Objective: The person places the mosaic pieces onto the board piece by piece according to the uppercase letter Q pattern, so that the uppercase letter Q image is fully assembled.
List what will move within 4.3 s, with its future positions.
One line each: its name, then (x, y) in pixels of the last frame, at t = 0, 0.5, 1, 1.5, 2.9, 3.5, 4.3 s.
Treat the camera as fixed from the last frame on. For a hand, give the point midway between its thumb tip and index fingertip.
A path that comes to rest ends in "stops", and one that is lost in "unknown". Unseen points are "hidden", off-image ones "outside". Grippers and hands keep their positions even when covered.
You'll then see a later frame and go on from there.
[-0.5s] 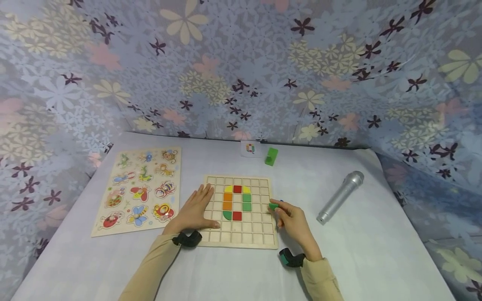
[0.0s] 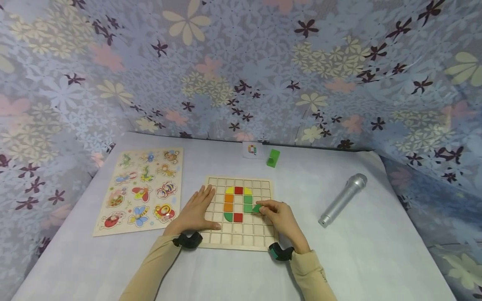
green quarter-circle mosaic piece: (257, 208) (252, 217) (247, 218) stops
blue semicircle mosaic piece: (284, 205) (284, 205) (284, 205) hidden (283, 204) (261, 217) (247, 229)
right hand: (264, 206) (260, 212) (254, 214) (276, 196) (288, 203) (267, 214) (253, 227)

